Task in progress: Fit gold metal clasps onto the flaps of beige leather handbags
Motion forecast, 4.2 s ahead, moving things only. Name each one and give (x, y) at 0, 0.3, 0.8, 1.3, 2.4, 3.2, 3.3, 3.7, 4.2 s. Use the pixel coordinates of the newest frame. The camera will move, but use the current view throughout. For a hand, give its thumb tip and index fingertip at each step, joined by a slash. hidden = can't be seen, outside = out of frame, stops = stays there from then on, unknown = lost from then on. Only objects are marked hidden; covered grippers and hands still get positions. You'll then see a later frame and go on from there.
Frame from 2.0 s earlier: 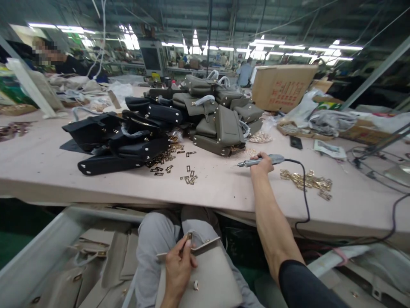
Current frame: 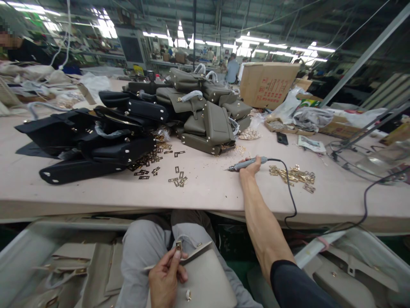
grey electric screwdriver: (248, 163) (247, 164) (249, 163) (249, 163) (229, 201) (197, 225) (197, 225) (195, 226) (189, 237)
beige leather handbag: (199, 281) (198, 280) (198, 280) (198, 280) (191, 303) outside stops
left hand: (182, 252)/(182, 248) (182, 251)/(182, 248) (182, 251)/(182, 249) (181, 252)/(181, 248) (180, 256)/(186, 260) (178, 261)/(185, 265) stops
right hand: (258, 156)/(253, 160) (257, 156)/(252, 160) (259, 156)/(253, 160) (260, 155)/(253, 160) (230, 194)/(229, 189) (189, 222)/(195, 212) (189, 222)/(195, 212) (186, 223)/(192, 214) (173, 238)/(179, 225)

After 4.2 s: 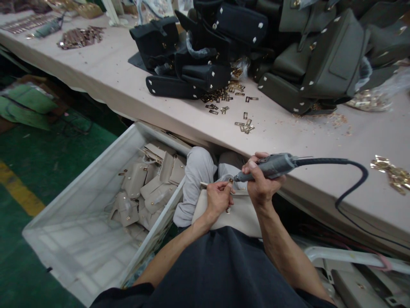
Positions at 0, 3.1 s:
grey electric screwdriver: (266, 169) (374, 165)
left hand: (233, 184)/(235, 191) (225, 191)/(226, 187)
right hand: (251, 163)/(257, 156) (370, 162)/(369, 171)

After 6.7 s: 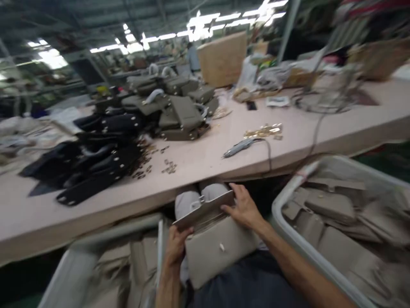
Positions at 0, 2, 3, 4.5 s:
beige leather handbag: (217, 240) (215, 213) (212, 222) (211, 225)
gold metal clasp: hidden (244, 152) (201, 200) (206, 207)
left hand: (189, 220)/(186, 220) (206, 203)/(202, 206) stops
right hand: (220, 209)/(224, 190) (250, 149)/(249, 150) (203, 200)/(202, 201) (204, 209)/(209, 218)

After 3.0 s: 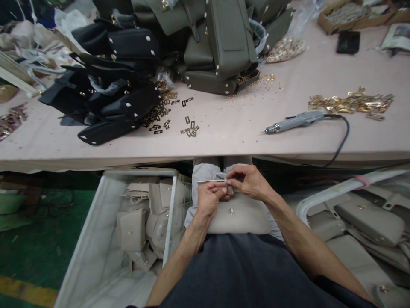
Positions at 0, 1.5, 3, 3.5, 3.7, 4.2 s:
gold metal clasp: (227, 181) (230, 189) (231, 191) (232, 190) (231, 189) (228, 190)
right hand: (230, 181)/(228, 181) (228, 192)/(231, 201) (230, 192)/(234, 193) (232, 195)/(234, 194) (232, 194)/(235, 194) (232, 197)/(228, 193)

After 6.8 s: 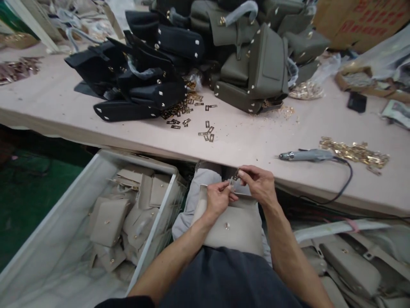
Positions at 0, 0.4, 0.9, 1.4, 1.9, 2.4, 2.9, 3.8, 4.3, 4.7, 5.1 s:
grey electric screwdriver: (307, 156) (307, 156) (307, 156) (307, 156) (307, 156) (307, 156) (307, 156) (319, 153) (343, 140) (337, 140) (335, 140)
beige leather handbag: (231, 222) (234, 224) (235, 223) (234, 224) (234, 223) (233, 225) (238, 225) (241, 217) (242, 208) (242, 204) (243, 202)
gold metal clasp: (231, 183) (234, 183) (234, 184) (235, 184) (235, 184) (235, 186) (238, 183) (238, 183) (239, 182) (238, 179) (237, 178)
gold clasp backing plate: (236, 175) (236, 182) (236, 183) (236, 183) (236, 184) (235, 185) (238, 181) (238, 183) (239, 181) (238, 179) (237, 177)
left hand: (234, 183)/(236, 183) (237, 184)/(239, 181) (239, 186)/(241, 184) (238, 184)/(239, 183) (238, 186)/(240, 184) (238, 187)/(239, 185) (241, 185)/(239, 185) (243, 187)/(239, 189) (244, 186)/(239, 187) (242, 183)/(237, 183) (241, 181)/(236, 181)
right hand: (240, 171)/(238, 167) (240, 179)/(238, 177) (239, 180)/(237, 177) (242, 182)/(240, 178) (242, 182)/(238, 180) (241, 183)/(237, 181) (238, 179)/(237, 180) (323, 143)/(319, 145) (357, 128)/(355, 135) (344, 130)/(345, 136) (343, 130)/(344, 135)

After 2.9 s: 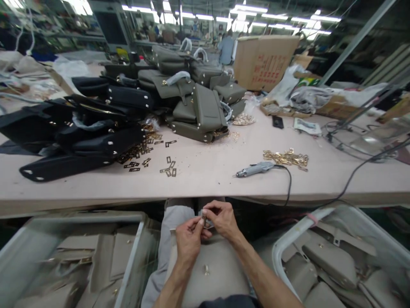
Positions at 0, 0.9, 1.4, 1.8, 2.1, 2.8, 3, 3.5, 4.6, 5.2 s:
grey electric screwdriver: (255, 169) (262, 168) (274, 154) (272, 155) (271, 154) (271, 154) (272, 155) (272, 154) (267, 189) (259, 182)
beige leather handbag: (210, 269) (212, 258) (211, 245) (211, 240) (212, 237) (214, 235) (214, 235) (214, 236) (209, 269) (209, 270)
left hand: (206, 219)/(207, 218) (207, 221)/(207, 222) (207, 219)/(206, 221) (206, 216)/(204, 217) (206, 214)/(203, 215) (206, 213)/(204, 214) (207, 213)/(204, 214) (206, 214)/(203, 215) (207, 221)/(211, 226) (206, 220)/(209, 225)
right hand: (203, 212)/(202, 213) (261, 160)/(261, 162) (278, 145)/(279, 149) (273, 147)/(275, 150) (272, 147)/(274, 150) (273, 147)/(275, 150) (274, 147)/(276, 151) (274, 146)/(275, 150) (267, 176)/(269, 179) (258, 171)/(260, 175)

